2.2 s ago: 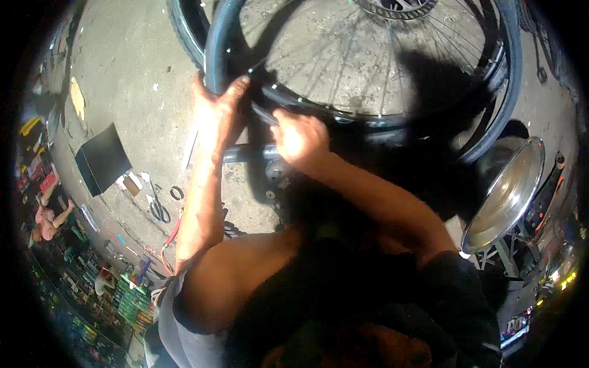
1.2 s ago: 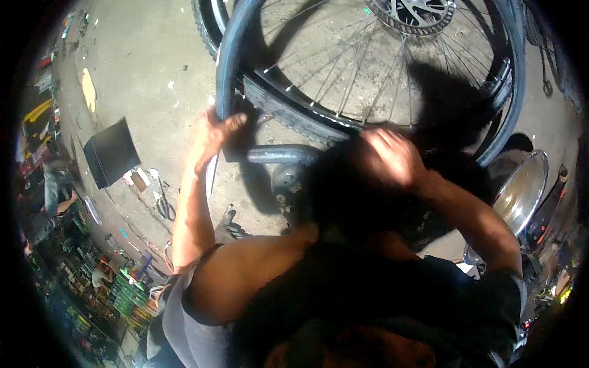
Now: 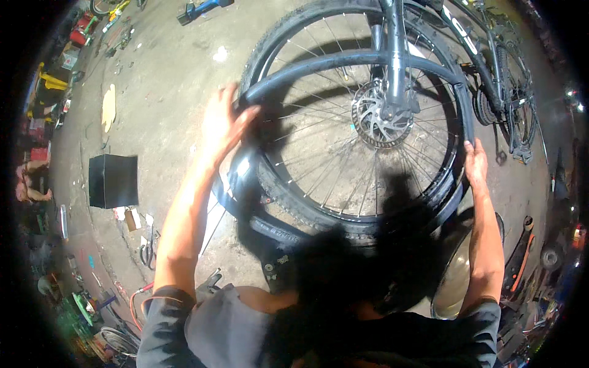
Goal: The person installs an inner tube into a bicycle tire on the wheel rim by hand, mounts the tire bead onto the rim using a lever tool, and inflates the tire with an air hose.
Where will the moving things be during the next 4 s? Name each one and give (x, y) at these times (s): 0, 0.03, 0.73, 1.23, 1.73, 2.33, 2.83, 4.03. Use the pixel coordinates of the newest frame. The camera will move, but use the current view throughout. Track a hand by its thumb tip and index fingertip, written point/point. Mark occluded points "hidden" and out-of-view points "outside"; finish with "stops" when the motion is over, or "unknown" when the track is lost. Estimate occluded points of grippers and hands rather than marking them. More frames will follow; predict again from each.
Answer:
black rubber inner tube: (308, 66) (308, 66) (303, 90) (347, 71) (262, 237) (306, 211) (327, 209) (286, 160)
spoked bicycle wheel with knobby tire: (370, 118) (370, 118) (370, 118) (370, 118) (370, 118) (370, 118) (370, 118) (374, 144)
left hand: (256, 109)/(236, 86) (261, 103)/(243, 81) (233, 182)/(221, 164) (309, 85)/(301, 76) (202, 151)/(195, 150) (236, 171)/(231, 184) (309, 198)/(297, 207) (304, 236)/(316, 217)
right hand: (469, 142)/(476, 139) (466, 140)/(474, 136) (453, 136)/(472, 136) (447, 107)/(456, 100) (362, 198)/(357, 186) (493, 154)/(498, 145) (351, 253)/(352, 235) (345, 238)/(345, 233)

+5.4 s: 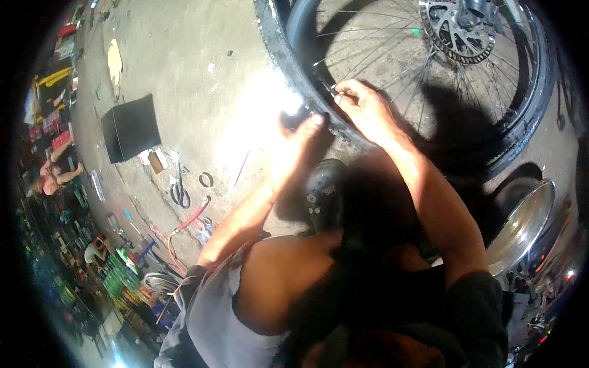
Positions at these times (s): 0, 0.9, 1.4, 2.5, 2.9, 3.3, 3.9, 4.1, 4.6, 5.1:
left hand: (317, 117)/(298, 112) (328, 114)/(326, 111) (328, 118)/(323, 109) (328, 114)/(323, 110) (327, 114)/(322, 110) (328, 114)/(324, 111) (326, 114)/(328, 110) (328, 114)/(329, 113) (332, 112)/(335, 115) (329, 111)/(334, 115)
right hand: (338, 102)/(339, 95) (345, 112)/(348, 109) (344, 116)/(342, 100) (343, 114)/(353, 104) (345, 114)/(352, 104) (344, 113)/(353, 104) (343, 112)/(351, 105) (345, 115)/(351, 107) stops

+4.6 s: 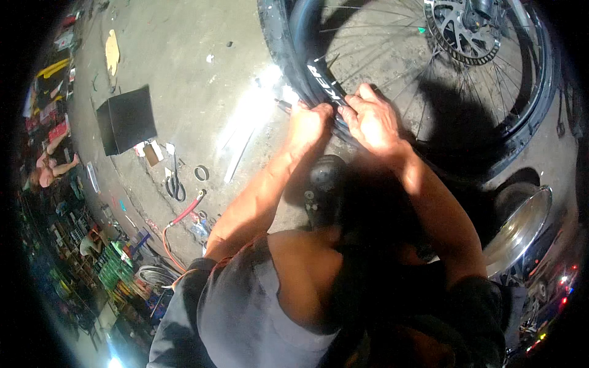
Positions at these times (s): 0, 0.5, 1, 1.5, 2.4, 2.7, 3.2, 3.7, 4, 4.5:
black rubber inner tube: (300, 32) (301, 28) (302, 26) (300, 14) outside outside outside outside outside hidden
spoked bicycle wheel with knobby tire: (448, 37) (449, 35) (451, 36) (450, 33) (448, 25) (454, 28) (456, 26) (454, 23) (452, 27) (460, 20)
left hand: (333, 104)/(335, 107) (329, 103)/(334, 107) (336, 102)/(338, 108) (319, 128)/(310, 109) (374, 155)/(376, 151) (397, 120)/(399, 99) outside (182, 18)/(190, 18) outside (471, 82)/(474, 68)
right hand: (348, 107)/(349, 103) (349, 106)/(352, 103) (353, 104)/(353, 101) (357, 155)/(356, 133) (429, 175)/(429, 170) (432, 165)/(436, 159) (519, 135)/(518, 143) (527, 104)/(540, 102) (520, 122)/(532, 125) (536, 128)/(549, 124)

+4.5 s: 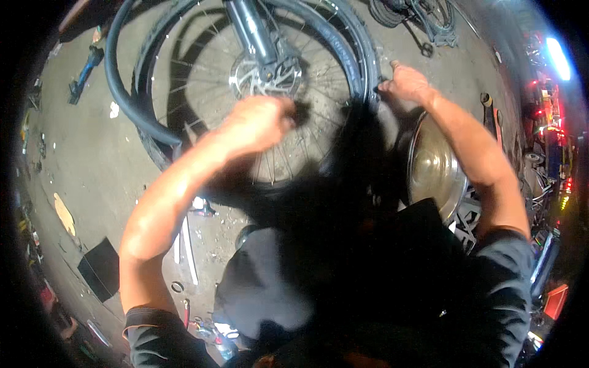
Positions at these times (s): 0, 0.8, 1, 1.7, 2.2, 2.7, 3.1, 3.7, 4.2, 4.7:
black rubber inner tube: (118, 83) (345, 51) (353, 44) (319, 6) outside (176, 1) outside (199, 18) (156, 44) (149, 57)
spoked bicycle wheel with knobby tire: (263, 77) (272, 84) (269, 86) (269, 80) (266, 79) (263, 84) (265, 87) (264, 88) (266, 92) (268, 93)
left hand: (282, 121)/(283, 108) (360, 113)/(364, 106) (372, 112)/(376, 111) (339, 24)/(336, 27) (352, 43)/(351, 35) (138, 50)/(130, 45) (204, 27)/(188, 35) (178, 40)/(187, 24) (192, 9)/outside (126, 92)/(121, 78)
right hand: (382, 87)/(394, 70) (384, 68)/(390, 57) (377, 70)/(385, 60) (374, 72)/(381, 58) (358, 41)/(379, 21) (343, 6)/outside outside outside outside (196, 23)/(195, 14)

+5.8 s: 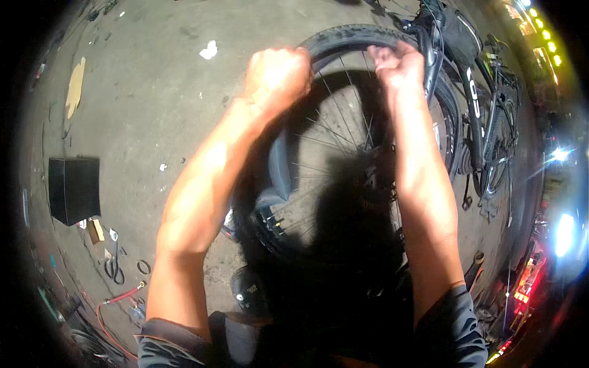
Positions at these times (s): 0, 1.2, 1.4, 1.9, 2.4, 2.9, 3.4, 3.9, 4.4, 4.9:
spoked bicycle wheel with knobby tire: (370, 164) (370, 178) (364, 179) (371, 177) (370, 174) (373, 174) (367, 173) (367, 170) (370, 161) (361, 163)
left hand: (302, 73)/(294, 64) (270, 78)/(266, 73) (263, 89)/(256, 79) (255, 159)/(238, 136) (247, 150)/(252, 153) (255, 177)/(258, 173) (248, 177)/(251, 171) (239, 137)/(237, 126) (266, 88)/(260, 96) (272, 87)/(270, 95)
right hand: (402, 40)/(389, 41) (250, 146)/(240, 144) (243, 188)/(255, 164) (239, 216)/(250, 188) (285, 240)/(292, 223) (279, 241)/(282, 229) (279, 188)/(295, 170) (251, 128)/(264, 131) (282, 98)/(301, 84) (329, 28)/(351, 29)

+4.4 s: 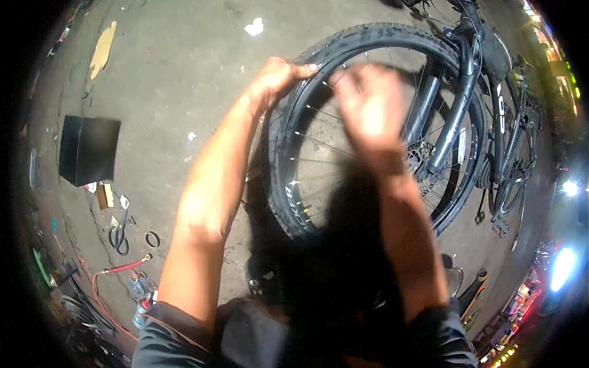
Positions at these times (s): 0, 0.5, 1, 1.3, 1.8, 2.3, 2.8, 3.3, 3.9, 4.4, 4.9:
spoked bicycle wheel with knobby tire: (405, 158) (397, 159) (401, 155) (403, 165) (397, 166) (389, 161) (396, 167) (374, 145) (391, 150) (384, 147) (374, 140)
left hand: (314, 71)/(305, 79) (321, 71)/(316, 79) (318, 73)/(312, 77) (311, 69)/(296, 70) (345, 42)/(314, 40) (385, 66)/(389, 41) (280, 179)/(265, 171) (463, 146)/(460, 131) (456, 210)/(451, 200) (431, 242)/(428, 223) (393, 261)/(391, 240)
right hand: (334, 82)/(352, 72) (380, 25)/(398, 30) (391, 28)/(397, 17) (472, 87)/(486, 88) (473, 91)/(470, 95) (468, 124)/(479, 112) (467, 141)/(475, 139) (430, 226)/(425, 224) (464, 199)/(450, 190) (459, 179)/(446, 180) (443, 201)/(429, 200)

